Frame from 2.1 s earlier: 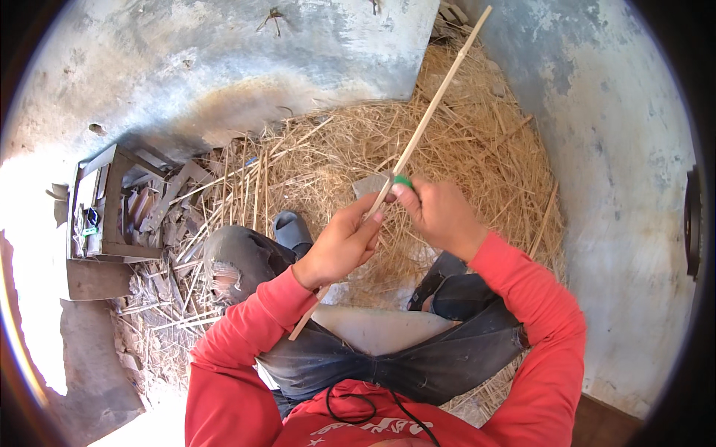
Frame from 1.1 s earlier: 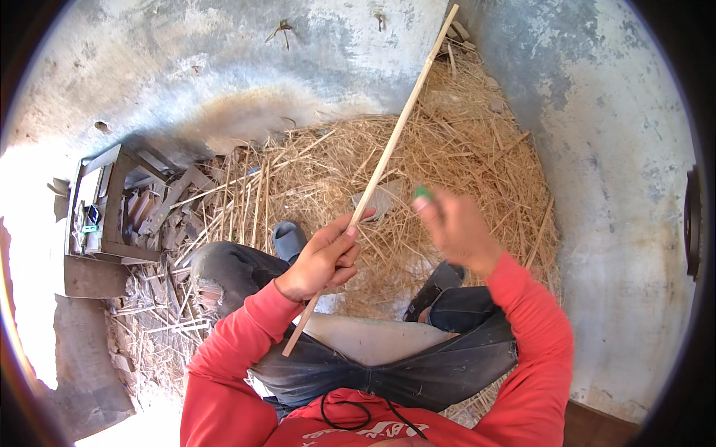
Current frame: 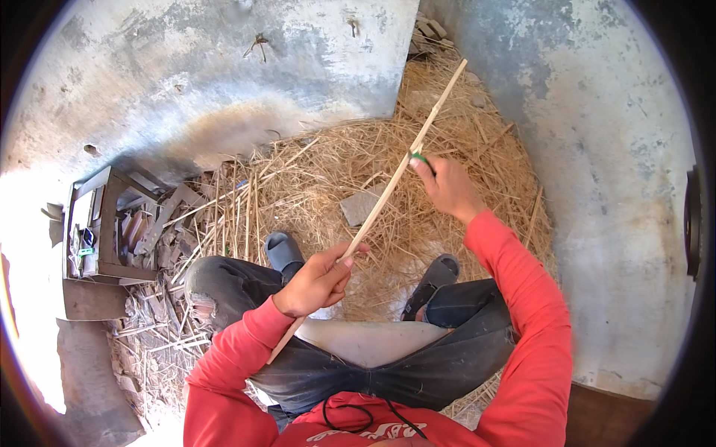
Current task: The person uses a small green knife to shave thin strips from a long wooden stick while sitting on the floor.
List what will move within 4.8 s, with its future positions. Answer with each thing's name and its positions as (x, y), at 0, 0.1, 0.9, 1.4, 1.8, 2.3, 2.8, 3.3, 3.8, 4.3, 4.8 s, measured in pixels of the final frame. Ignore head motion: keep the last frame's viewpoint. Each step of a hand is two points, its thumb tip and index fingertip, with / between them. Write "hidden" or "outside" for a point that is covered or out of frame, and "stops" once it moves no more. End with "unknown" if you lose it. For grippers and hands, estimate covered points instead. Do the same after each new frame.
long thin wooden stick: (377, 208) (392, 212) (379, 192) (374, 206) (369, 202) (386, 199) (371, 191) (372, 194) (368, 201) (373, 202) (376, 195)
small green knife: (418, 158) (459, 128) (376, 229) (402, 168) (381, 199) (488, 121) (372, 221) (362, 239) (380, 196) (420, 151) (409, 163)
left hand: (351, 262)/(368, 254) (349, 274)/(366, 266) (351, 243)/(367, 228) (348, 257)/(360, 238) (344, 261)/(356, 240) (346, 261)/(361, 242) (346, 248)/(354, 226) (347, 254)/(352, 230) (345, 262)/(345, 236) (342, 264)/(348, 238) (334, 265)/(351, 242)
right hand: (420, 158)/(425, 169) (459, 132)/(457, 150) (371, 229)/(381, 224) (396, 180)/(401, 184) (376, 210)/(382, 206) (485, 129)/(476, 139) (369, 229)/(384, 225) (361, 239)/(371, 229) (377, 209)/(382, 210) (410, 160)/(411, 159) (514, 118)/(507, 133)

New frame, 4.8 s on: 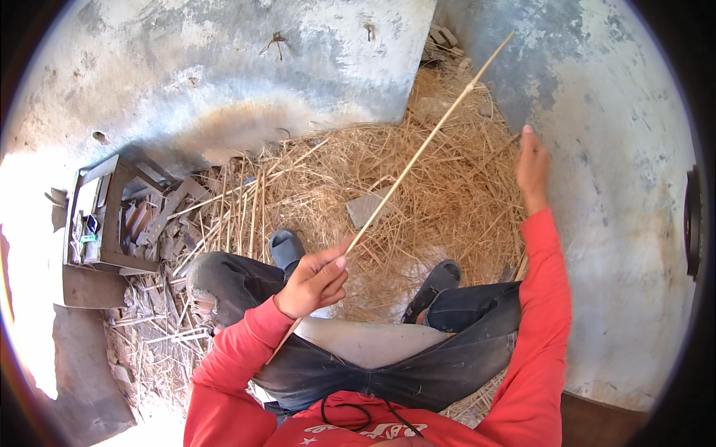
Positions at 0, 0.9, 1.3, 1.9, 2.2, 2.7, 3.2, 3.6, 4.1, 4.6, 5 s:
long thin wooden stick: (388, 196) (384, 192) (383, 198) (390, 206) (404, 206) (413, 218) (389, 188) (389, 192) (383, 189) (401, 221) (400, 199)
small green knife: (422, 167) (399, 190) (408, 179) (424, 171) (479, 135) (446, 171) (397, 221) (377, 228) (367, 234) (487, 125) (383, 238)
left hand: (343, 262)/(361, 240) (350, 251)/(364, 228) (350, 251)/(363, 230) (351, 263)/(363, 242) (346, 272)/(361, 251) (344, 283)/(360, 260) (355, 248)/(372, 228) (356, 253)/(369, 230) (351, 252)/(362, 228) (352, 282)/(364, 256) (356, 263)/(370, 239)
right hand: (525, 130)/(517, 144) (387, 207)/(404, 207) (399, 189)/(414, 195) (422, 182)/(428, 182) (471, 135)/(470, 146) (544, 134)/(543, 142) (400, 224)/(407, 221) (382, 226)/(388, 221) (371, 235)/(386, 226) (478, 132)/(469, 140) (387, 238)/(402, 231)

